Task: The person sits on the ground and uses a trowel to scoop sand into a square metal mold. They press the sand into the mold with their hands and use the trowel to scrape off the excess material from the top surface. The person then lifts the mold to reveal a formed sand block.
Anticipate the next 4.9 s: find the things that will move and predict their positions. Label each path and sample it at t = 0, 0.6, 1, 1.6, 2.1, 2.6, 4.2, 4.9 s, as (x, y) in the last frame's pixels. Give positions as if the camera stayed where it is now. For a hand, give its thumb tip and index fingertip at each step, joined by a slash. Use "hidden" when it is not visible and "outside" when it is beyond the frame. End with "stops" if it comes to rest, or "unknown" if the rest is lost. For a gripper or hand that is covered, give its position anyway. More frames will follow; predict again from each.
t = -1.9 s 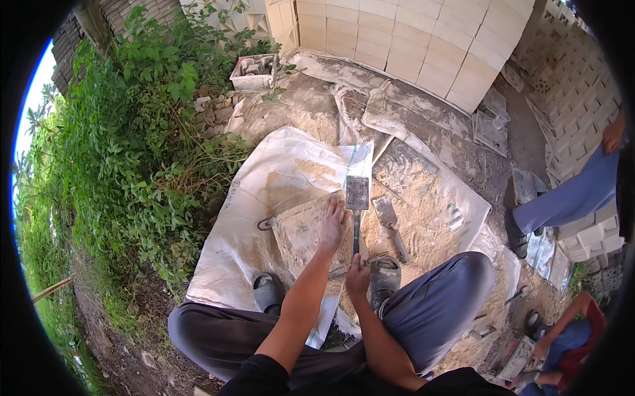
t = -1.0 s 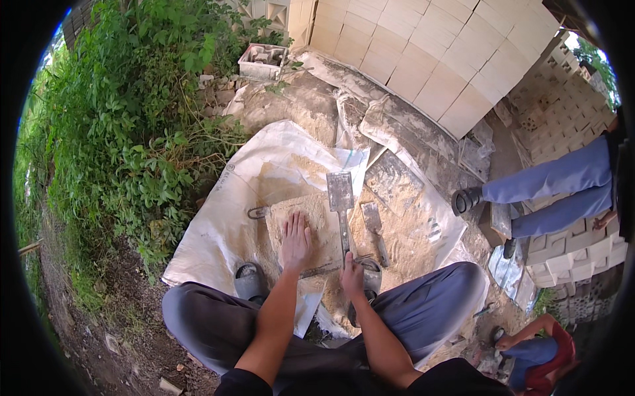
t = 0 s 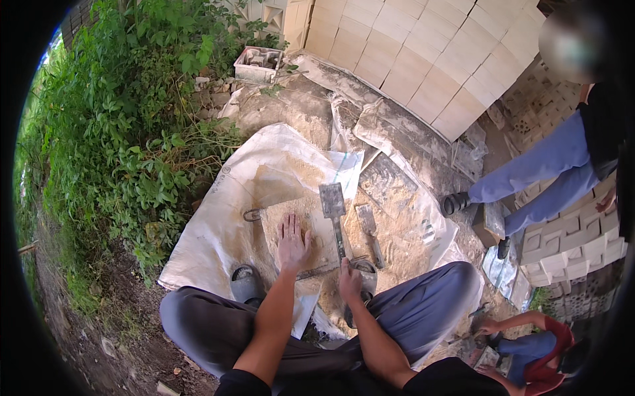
long-handled flat metal tamper: (335, 216) (337, 211) (328, 232) (331, 223) (315, 225) (299, 235) (294, 253) (301, 251)
left hand: (309, 232)/(296, 216) (309, 230)/(298, 214) (309, 229)/(299, 213) (290, 230)/(280, 217) (270, 235)/(270, 237) (271, 242)/(271, 243) (269, 256)/(272, 254) (274, 254)/(273, 254)
right hand: (343, 259)/(340, 276) (344, 256)/(338, 276) (335, 267)/(335, 280) (337, 258)/(338, 274) (322, 259)/(323, 276) (310, 268)/(315, 285) (301, 287)/(300, 300) (315, 280)/(316, 295)

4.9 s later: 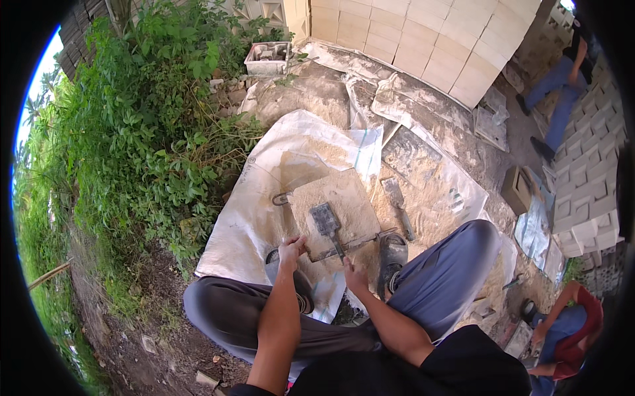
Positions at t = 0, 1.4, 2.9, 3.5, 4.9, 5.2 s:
long-handled flat metal tamper: (329, 230) (363, 200) (347, 237) (338, 231) (324, 247) (333, 227)
left hand: (304, 235)/(303, 236) (315, 228)/(297, 217) (304, 229)/(306, 233) (304, 233)/(306, 234) (302, 237)/(304, 238) (301, 238)/(304, 238)
right hand: (345, 256)/(347, 271) (375, 235)/(372, 253) (353, 249)/(357, 264) (344, 247)/(344, 262) (334, 257)/(338, 272) (338, 248)/(339, 263)

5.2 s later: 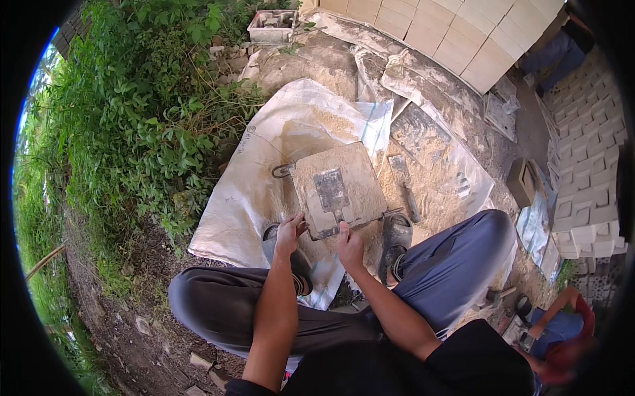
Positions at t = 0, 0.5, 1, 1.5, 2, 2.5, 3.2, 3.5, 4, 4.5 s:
long-handled flat metal tamper: (334, 204) (345, 203) (359, 197) (372, 189) (377, 191) (373, 194) (346, 215) (341, 199) (325, 212) (325, 213)
left hand: (299, 214)/(302, 215) (303, 207)/(301, 213) (300, 208)/(300, 213) (302, 200)/(292, 203) (303, 201)/(293, 206) (303, 199)/(294, 205) (296, 201)/(300, 203) (296, 202)/(300, 205) (298, 206)/(299, 207) (301, 207)/(301, 207)
right hand: (340, 227)/(339, 243) (349, 224)/(348, 238) (361, 219)/(359, 236) (373, 214)/(368, 227) (375, 212)/(371, 230) (370, 215)/(366, 233) (350, 231)/(350, 247) (346, 224)/(345, 241) (330, 236)/(331, 248) (330, 233)/(328, 248)

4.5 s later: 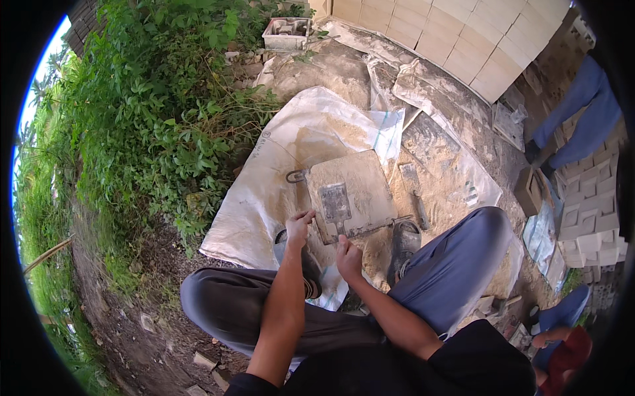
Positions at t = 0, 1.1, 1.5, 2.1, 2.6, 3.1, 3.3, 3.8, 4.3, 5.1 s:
long-handled flat metal tamper: (337, 217) (407, 189) (400, 191) (402, 192) (403, 175) (401, 181) stops
metal trowel: (412, 186) (412, 186) (412, 186) (412, 186) (412, 186) (420, 173) (439, 163) (428, 167) (397, 185) (388, 182)
left hand: (313, 211)/(312, 212) (380, 170)/(377, 157) (334, 181)/(321, 167) (370, 205)/(363, 186) (368, 195)/(358, 175) (352, 201)/(344, 182) (334, 205)/(319, 188) (403, 211)/(402, 191) (326, 204)/(309, 188) (328, 205)/(308, 191)
right hand: (341, 238)/(338, 252) (396, 214)/(379, 232) (392, 212)/(378, 232) (396, 211)/(386, 228) (415, 195)/(416, 195) (426, 194)/(429, 191) (434, 188)/(441, 183) (416, 192)/(414, 200) (387, 211)/(394, 212) (384, 207)/(391, 203)

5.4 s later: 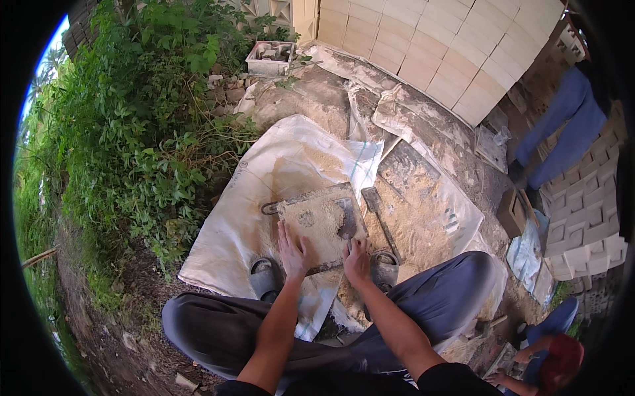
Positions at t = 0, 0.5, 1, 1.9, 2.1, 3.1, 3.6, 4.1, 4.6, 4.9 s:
metal trowel: (346, 223) (356, 221) (337, 215) (302, 235) (332, 221) (300, 253) (298, 233) (325, 218) (327, 220) (288, 220)
left hand: (303, 238)/(285, 224) (299, 238)/(284, 225) (295, 237)/(282, 224) (289, 238)/(276, 227) (299, 231)/(285, 217) (288, 249)/(277, 238) (272, 235)/(265, 230) (309, 254)/(289, 238) (302, 199)/(287, 188) (260, 218)/(265, 217)
right hand: (347, 247)/(354, 241) (352, 243)/(359, 239) (341, 242)/(349, 236) (315, 262)/(321, 255) (339, 250)/(348, 244) (317, 272)/(324, 267) (306, 247)/(316, 245) (332, 225)/(335, 236) (334, 239)/(337, 247) (296, 238)/(307, 240)

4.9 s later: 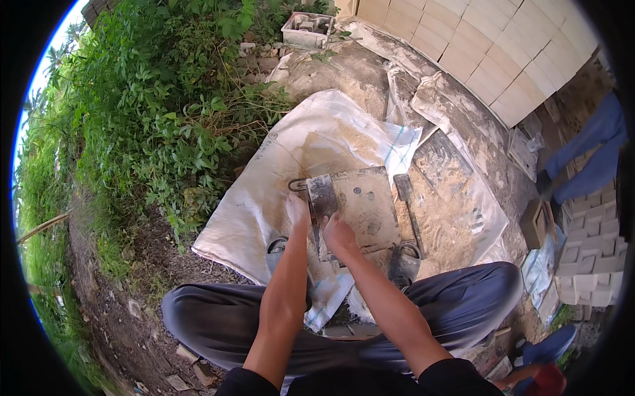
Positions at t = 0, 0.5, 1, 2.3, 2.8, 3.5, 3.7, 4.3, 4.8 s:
metal trowel: (323, 199) (335, 234) (336, 269) (354, 248) (373, 222) (366, 218) (368, 230) (372, 262) (384, 196)
left hand: (290, 192)/(296, 192) (330, 221)/(319, 215) (338, 259)/(321, 259) (346, 244)/(342, 223) (369, 219)/(366, 194) unknown
right hand: (328, 218)/(337, 222) (333, 256)/(343, 259) (339, 291)/(349, 291) (352, 270)/(363, 271) (369, 246)/(378, 246) (361, 239)/(370, 241) (363, 252)/(372, 253) (369, 283)/(378, 279) (381, 216)/(389, 218)

